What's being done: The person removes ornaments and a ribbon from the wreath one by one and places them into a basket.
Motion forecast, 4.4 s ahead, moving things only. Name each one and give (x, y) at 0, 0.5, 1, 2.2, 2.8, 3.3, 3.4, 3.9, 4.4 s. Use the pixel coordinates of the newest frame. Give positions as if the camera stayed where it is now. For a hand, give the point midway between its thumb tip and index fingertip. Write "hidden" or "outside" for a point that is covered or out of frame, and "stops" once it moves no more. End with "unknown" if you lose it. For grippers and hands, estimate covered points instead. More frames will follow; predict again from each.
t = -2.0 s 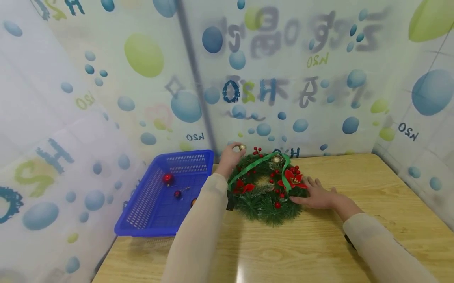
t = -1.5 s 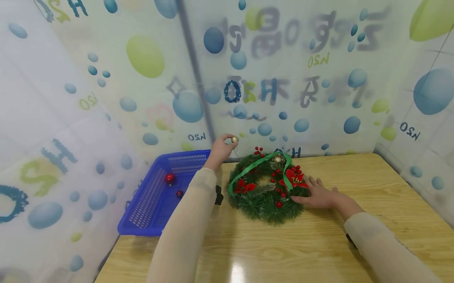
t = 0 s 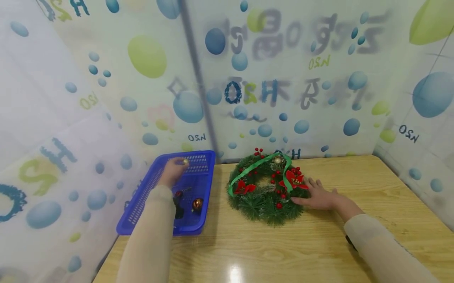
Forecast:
small pale gold ball ornament: (186, 163) (186, 169) (187, 171) (205, 174) stops
left hand: (182, 162) (183, 170) (183, 171) (183, 164) (196, 147) (207, 144) (208, 144) (221, 138) (237, 141)

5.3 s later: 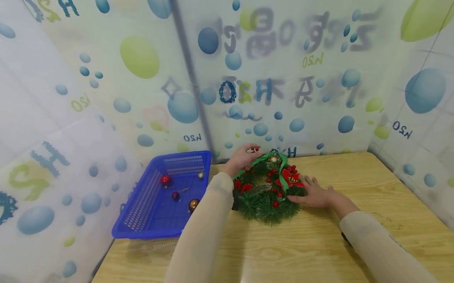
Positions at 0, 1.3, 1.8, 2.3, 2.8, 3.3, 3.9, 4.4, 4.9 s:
small pale gold ball ornament: (273, 160) (274, 159) (274, 160) (274, 158) (269, 154) (265, 150) (269, 144) (258, 152) (238, 161)
left hand: (259, 148) (271, 157) (272, 159) (272, 158) (267, 153) (263, 149) (267, 142) (257, 151) (236, 160)

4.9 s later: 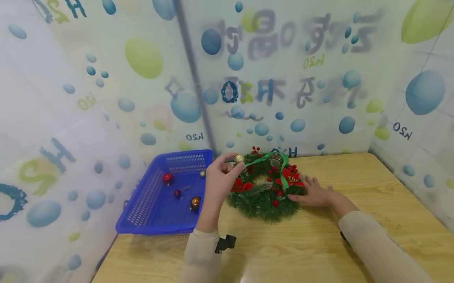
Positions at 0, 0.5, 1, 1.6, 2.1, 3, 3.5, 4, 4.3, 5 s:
small pale gold ball ornament: (239, 159) (173, 159) (150, 174) (153, 190) (183, 200) stops
left hand: (237, 158) (172, 159) (148, 172) (151, 191) (150, 188) (183, 171) (218, 169) (253, 170) (263, 169) (289, 158)

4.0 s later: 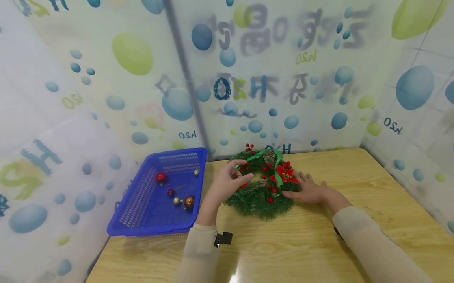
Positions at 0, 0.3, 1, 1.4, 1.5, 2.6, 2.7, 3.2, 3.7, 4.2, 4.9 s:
small red ball ornament: hidden hidden hidden hidden hidden hidden hidden hidden (285, 161) (285, 155) (283, 141)
left hand: (247, 168) (257, 167) (283, 155) (283, 158) (283, 159) (282, 165) (282, 166) (283, 165) (283, 161) (284, 155) (281, 142)

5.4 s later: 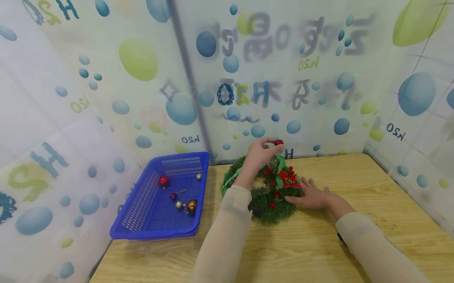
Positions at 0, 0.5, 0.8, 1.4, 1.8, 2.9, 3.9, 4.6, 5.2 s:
small red ball ornament: (279, 143) (271, 145) (270, 149) (262, 159) (250, 164) (226, 166) (194, 169) (181, 176) (175, 180)
left hand: (277, 143) (270, 145) (269, 149) (260, 158) (249, 164) (225, 166) (191, 168) (178, 176) (172, 180)

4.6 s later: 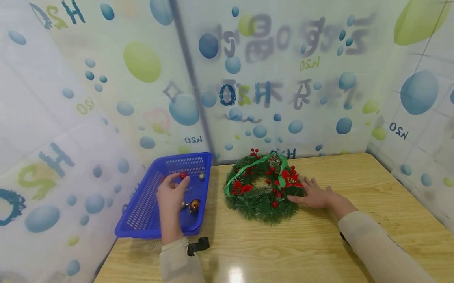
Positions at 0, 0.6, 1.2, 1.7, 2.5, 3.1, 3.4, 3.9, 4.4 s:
small red ball ornament: (184, 175) (178, 179) (170, 190) (163, 200) stops
left hand: (181, 175) (175, 180) (175, 179) (189, 174) (223, 171) (225, 183) (224, 185) (227, 188) (227, 194)

